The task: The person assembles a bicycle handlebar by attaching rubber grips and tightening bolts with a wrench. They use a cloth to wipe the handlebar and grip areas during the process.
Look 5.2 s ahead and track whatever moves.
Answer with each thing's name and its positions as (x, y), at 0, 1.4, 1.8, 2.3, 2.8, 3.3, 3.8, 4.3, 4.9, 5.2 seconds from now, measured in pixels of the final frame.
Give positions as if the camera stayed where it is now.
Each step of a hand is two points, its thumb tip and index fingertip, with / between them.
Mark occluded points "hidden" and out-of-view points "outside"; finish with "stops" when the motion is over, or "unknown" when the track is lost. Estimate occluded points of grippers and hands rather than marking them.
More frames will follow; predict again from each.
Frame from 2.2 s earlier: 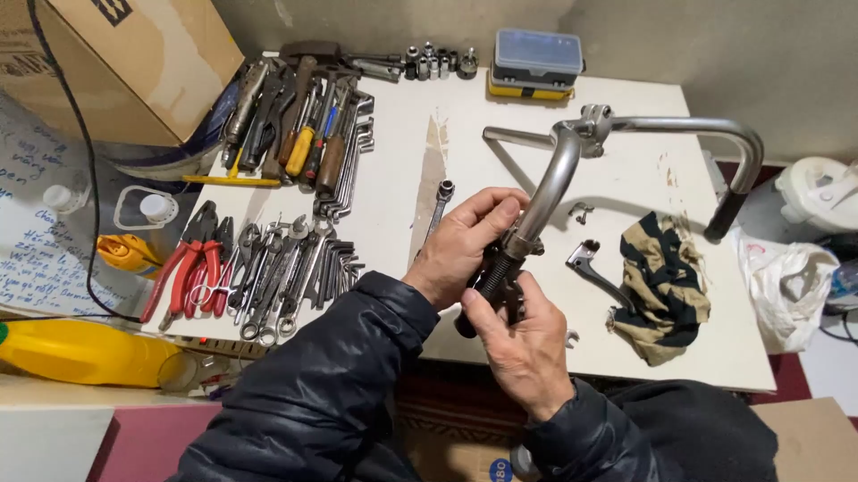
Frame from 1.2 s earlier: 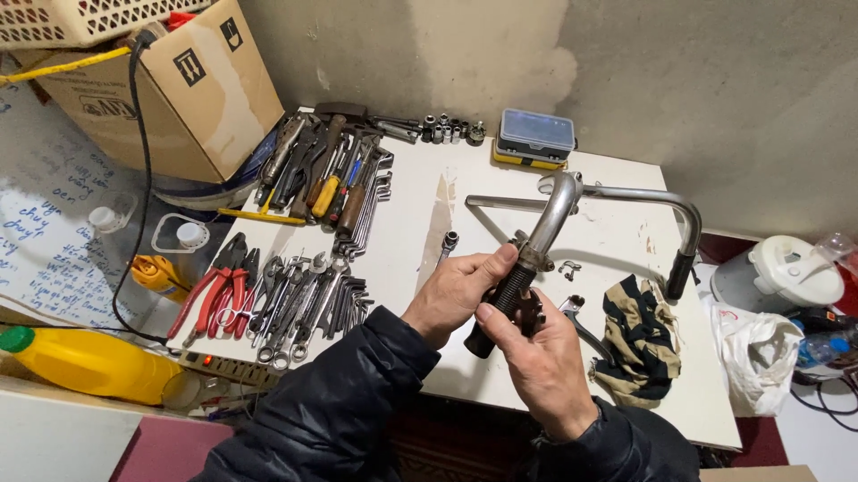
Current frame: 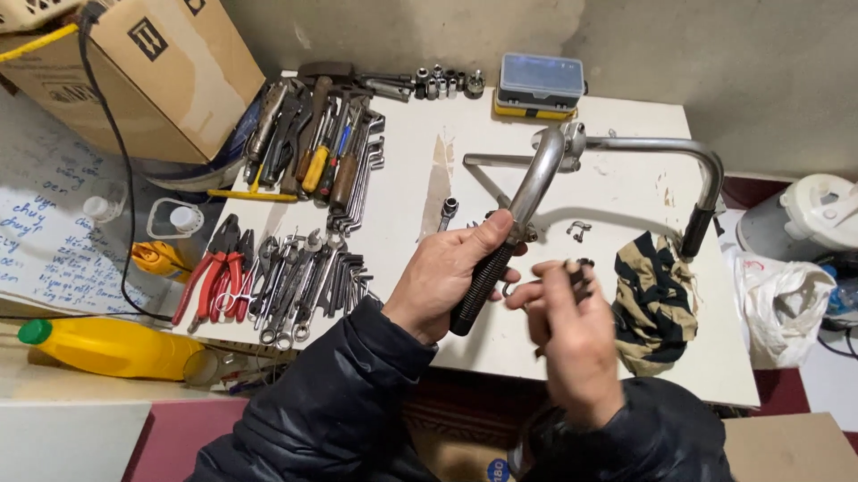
small dark open-end wrench: (576, 284) (559, 238) (551, 235) (552, 262) (536, 300) (559, 243) (553, 242) (505, 307) (551, 247) (544, 241)
left hand: (504, 216)/(522, 247) (513, 215)/(519, 244) (505, 219)/(523, 223) (505, 221)/(518, 228) (502, 225)/(519, 232) (505, 224)/(518, 230) (502, 228)/(518, 248) (499, 225)/(505, 209) (499, 223)/(509, 220) (499, 225)/(512, 225)
right hand: (553, 268)/(538, 274) (557, 234)/(541, 225) (553, 233)/(536, 220) (542, 256)/(534, 255) (539, 277)/(532, 280) (551, 248)/(545, 239) (547, 248)/(544, 246) (523, 267)/(513, 275) (545, 252)/(541, 249) (542, 245)/(539, 239)

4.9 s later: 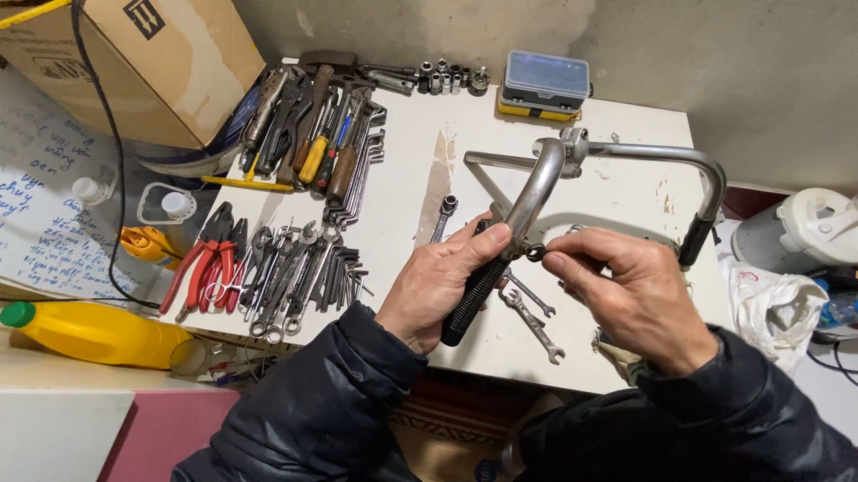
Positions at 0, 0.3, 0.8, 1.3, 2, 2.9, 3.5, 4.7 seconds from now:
small dark open-end wrench: (555, 257) (549, 251) (539, 303) (530, 321) (555, 265) (528, 316) (539, 302) (542, 258)
left hand: (503, 231)/(513, 227) (503, 233)/(515, 233) (505, 234)/(519, 231) (504, 239)/(517, 239) (504, 242)/(507, 236) (503, 236)/(517, 241) (501, 237)/(507, 233) (502, 242)/(513, 248)
right hand: (548, 262)/(545, 259) (547, 255)/(543, 248) (538, 269)/(533, 287) (535, 288)/(519, 300) (552, 270)/(545, 264) (532, 280)/(522, 295) (537, 288)/(521, 299) (544, 261)/(537, 245)

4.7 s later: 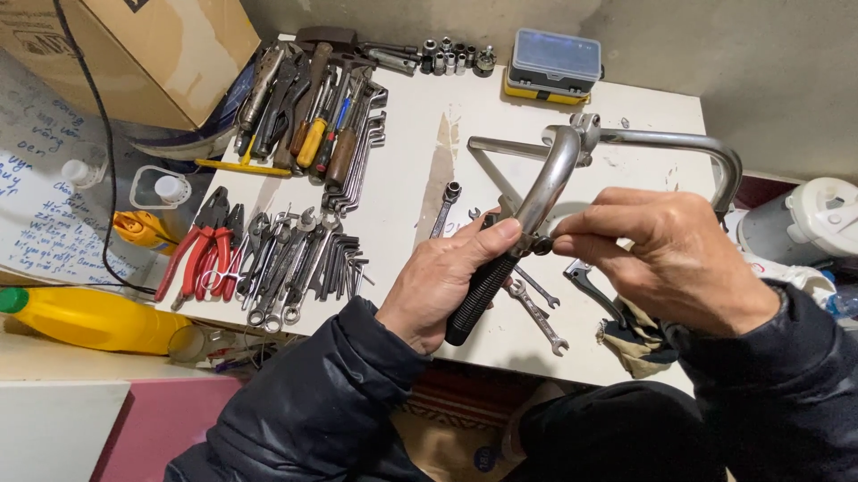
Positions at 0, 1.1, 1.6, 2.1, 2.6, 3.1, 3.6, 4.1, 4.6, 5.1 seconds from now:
chrome bicycle handlebar with black grips: (579, 137) (580, 137) (578, 137) (582, 138) (588, 137) (591, 128) (605, 128) (608, 129) (618, 120) (605, 118)
small dark open-end wrench: (555, 245) (558, 280) (557, 250) (555, 264) (541, 301) (542, 299) (572, 301) (578, 305) (589, 299) (594, 299)
left hand: (513, 228)/(523, 234) (513, 225)/(525, 239) (512, 227)/(524, 232) (516, 227)/(527, 238) (515, 227)/(519, 242) (519, 209)/(549, 217) (528, 208)/(541, 174) (555, 180)/(569, 181) (576, 197)/(582, 176) (545, 165)/(577, 172)
right hand: (557, 249)/(549, 231) (560, 273)/(555, 282) (557, 252)/(558, 258) (556, 262)/(554, 268) (543, 269)/(543, 286) (487, 296)/(520, 269) (515, 292)/(543, 263) (512, 299)/(538, 270) (523, 293)/(549, 263) (531, 292)/(553, 260)

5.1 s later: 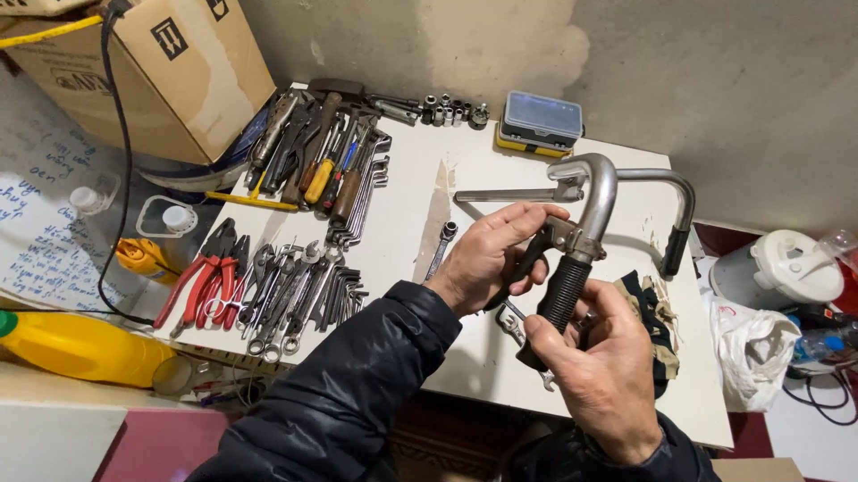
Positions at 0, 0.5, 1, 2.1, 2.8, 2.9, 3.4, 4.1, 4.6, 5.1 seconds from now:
chrome bicycle handlebar with black grips: (590, 174) (581, 173) (599, 170) (648, 182) (645, 180) (647, 180) (654, 174) (625, 174) (627, 180) (593, 182)
small dark open-end wrench: (585, 325) (579, 331) (583, 330) (595, 349) (599, 352) (598, 352) (628, 336) (636, 330) (628, 331) hidden
left hand: (541, 210)/(567, 217) (553, 214)/(560, 220) (555, 215)/(563, 221) (630, 273)/(572, 221) (643, 275)/(608, 267) (648, 275)/(611, 266) (615, 292)/(588, 246) (544, 271)/(544, 239) (588, 286)/(593, 287) (579, 272)/(574, 272)
right hand: (530, 319)/(548, 291) (527, 317)/(544, 287) (532, 313)/(547, 291) (546, 343)/(555, 314) (556, 342)/(571, 341) (554, 342)/(567, 337) (575, 330)/(582, 282) (584, 330)/(578, 282) (575, 334)/(572, 285) (699, 260)/(711, 258)

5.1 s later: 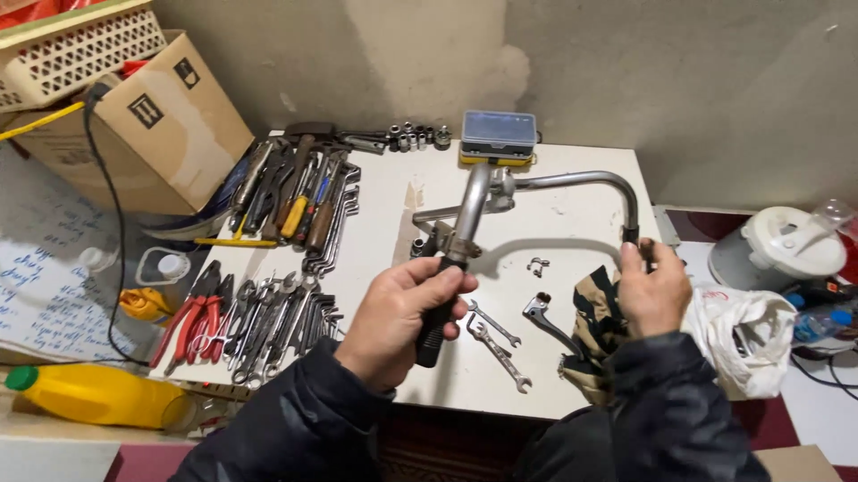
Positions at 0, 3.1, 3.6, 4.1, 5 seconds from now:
chrome bicycle handlebar with black grips: (499, 186) (387, 139) (367, 145) (408, 159) (490, 177)
left hand: (461, 268)/(469, 270) (236, 167)/(212, 153) (209, 158)/(224, 183) (195, 205)/(248, 256) (354, 241)/(370, 277)

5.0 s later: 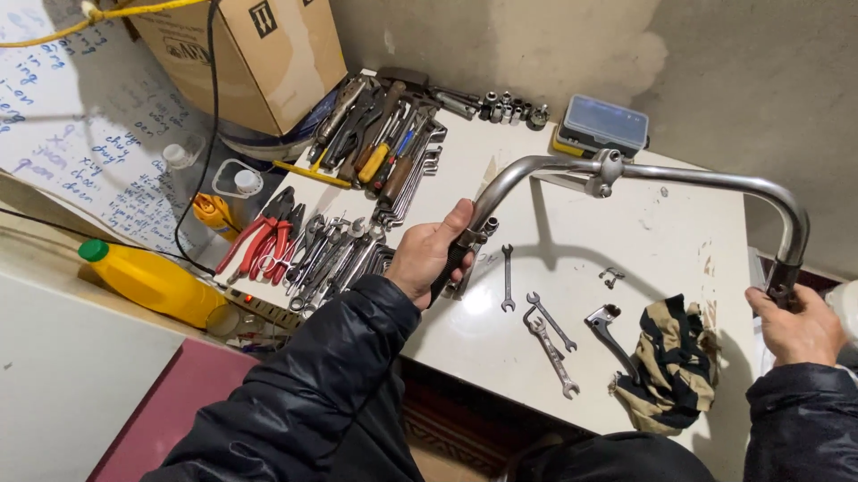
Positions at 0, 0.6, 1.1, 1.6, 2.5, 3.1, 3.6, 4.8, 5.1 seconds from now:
chrome bicycle handlebar with black grips: (606, 170) (611, 185) (613, 190) (613, 182) (604, 189) (600, 191) stops
small dark open-end wrench: hidden hidden hidden (726, 325) (514, 261) (514, 268) (516, 272) (519, 273) (514, 267)
left hand: (467, 204)/(468, 245) (483, 219)/(484, 253) (486, 226)/(486, 258) (490, 213)/(485, 252) (494, 227)/(488, 265) stops
right hand: (748, 287)/(777, 292) (716, 313)/(755, 313) (711, 325)/(733, 315) (734, 323)/(728, 316) (522, 263)/(508, 257) (514, 268)/(504, 263) (512, 272)/(508, 267) (519, 277)/(514, 271) (518, 263)/(511, 261)

